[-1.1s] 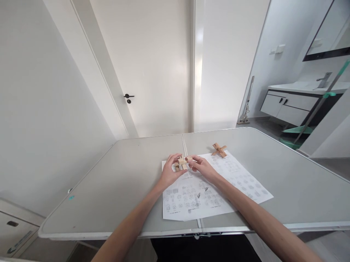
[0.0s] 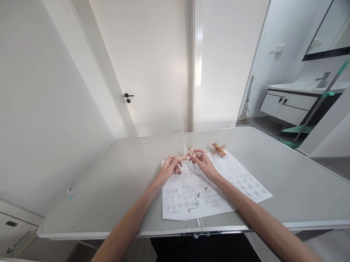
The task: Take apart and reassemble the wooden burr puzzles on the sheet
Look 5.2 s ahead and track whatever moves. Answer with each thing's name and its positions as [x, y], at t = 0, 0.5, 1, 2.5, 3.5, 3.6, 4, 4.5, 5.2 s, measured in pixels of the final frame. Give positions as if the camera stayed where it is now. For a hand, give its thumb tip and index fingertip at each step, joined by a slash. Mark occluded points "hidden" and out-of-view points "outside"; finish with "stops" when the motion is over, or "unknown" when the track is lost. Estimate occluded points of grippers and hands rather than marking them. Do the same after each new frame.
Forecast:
small light wooden burr puzzle: [186, 156] [184, 162] [183, 167] [185, 170] [174, 160] [174, 159] [175, 159] [175, 160] [178, 164]
short notched wooden puzzle piece: [178, 171] [178, 171] [178, 171] hidden [178, 170] [178, 170] [179, 169] [184, 160] [183, 164]
left hand: [178, 158]/[179, 161] [179, 159]/[184, 159] [182, 162]/[186, 160] [186, 168]/[191, 170] [172, 155]/[173, 157] [173, 155]/[175, 157] [175, 156]/[176, 155] [175, 157]/[177, 157] [180, 161]/[179, 159]
right hand: [193, 154]/[192, 153] [189, 160]/[186, 156] [186, 165]/[185, 162] [186, 166]/[185, 163] [180, 175]/[181, 170] [180, 175]/[182, 171] [181, 172]/[182, 167] [187, 161]/[186, 159] [187, 165]/[183, 163]

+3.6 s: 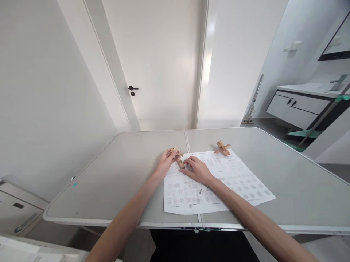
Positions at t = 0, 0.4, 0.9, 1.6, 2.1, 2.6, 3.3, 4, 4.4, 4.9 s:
small light wooden burr puzzle: [177, 154] [178, 154] [178, 155] [181, 159] [182, 160] [184, 160] [187, 157] [212, 150] stops
short notched wooden puzzle piece: [181, 164] [182, 164] [188, 156] [186, 159] [186, 160] hidden hidden hidden hidden hidden
left hand: [177, 150]/[178, 152] [179, 151]/[179, 150] [179, 152]/[180, 152] [183, 156]/[182, 154] [190, 169]/[186, 155] [190, 168]/[188, 155] [188, 164]/[185, 149] [184, 162]/[183, 157] [184, 163]/[185, 160] [186, 168]/[186, 170]
right hand: [182, 170]/[184, 166] [183, 168]/[184, 163] [190, 157]/[188, 155] [190, 160]/[185, 158] [189, 162]/[185, 158] [191, 156]/[188, 154] [192, 153]/[192, 164] [211, 145]/[214, 151] [198, 151]/[201, 155] [188, 161]/[190, 165]

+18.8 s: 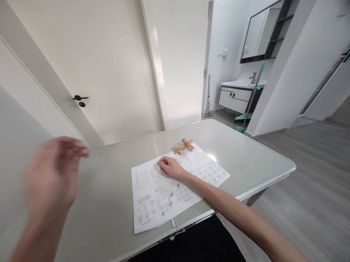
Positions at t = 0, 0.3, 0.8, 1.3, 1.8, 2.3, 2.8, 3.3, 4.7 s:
larger brown wooden cross puzzle: [188, 144] [188, 144] [185, 145] [186, 146] [180, 142] [162, 158] [148, 175] [148, 178] [145, 176]
left hand: [66, 142]/[78, 140] [139, 165]/[138, 168] [138, 165]/[141, 164] [130, 166]/[139, 157] [128, 169]/[139, 160] [130, 165]/[137, 161] [144, 166]/[157, 171] [147, 167]/[159, 176] [156, 184]/[146, 166]
right hand: [159, 163]/[160, 166] [173, 146]/[172, 148] [183, 143]/[184, 141] [187, 145]/[186, 144] [181, 140]/[178, 143] [168, 149]/[171, 157] [155, 167]/[161, 175] [155, 168]/[158, 173] [153, 175]/[155, 175]

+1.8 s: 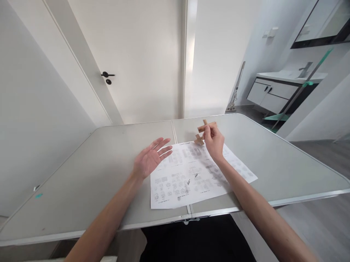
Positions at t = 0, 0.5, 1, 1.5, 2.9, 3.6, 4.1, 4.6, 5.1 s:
larger brown wooden cross puzzle: [206, 129] [185, 141] [171, 156] [170, 158] [166, 155] [167, 154] [170, 156] [170, 156] [171, 152]
left hand: [152, 145]/[163, 139] [152, 142]/[159, 140] [166, 146]/[178, 153] [170, 147]/[180, 159] [175, 166]/[167, 146] [177, 168]/[167, 144] [177, 168]/[172, 146] [178, 169]/[170, 145] [175, 161]/[174, 152]
right hand: [208, 127]/[202, 130] [193, 133]/[194, 143] [178, 149]/[181, 158] [178, 150]/[178, 156] [173, 157]/[174, 157] [174, 155]/[178, 155] [178, 148]/[179, 155] [176, 149]/[182, 158] [178, 145]/[181, 155]

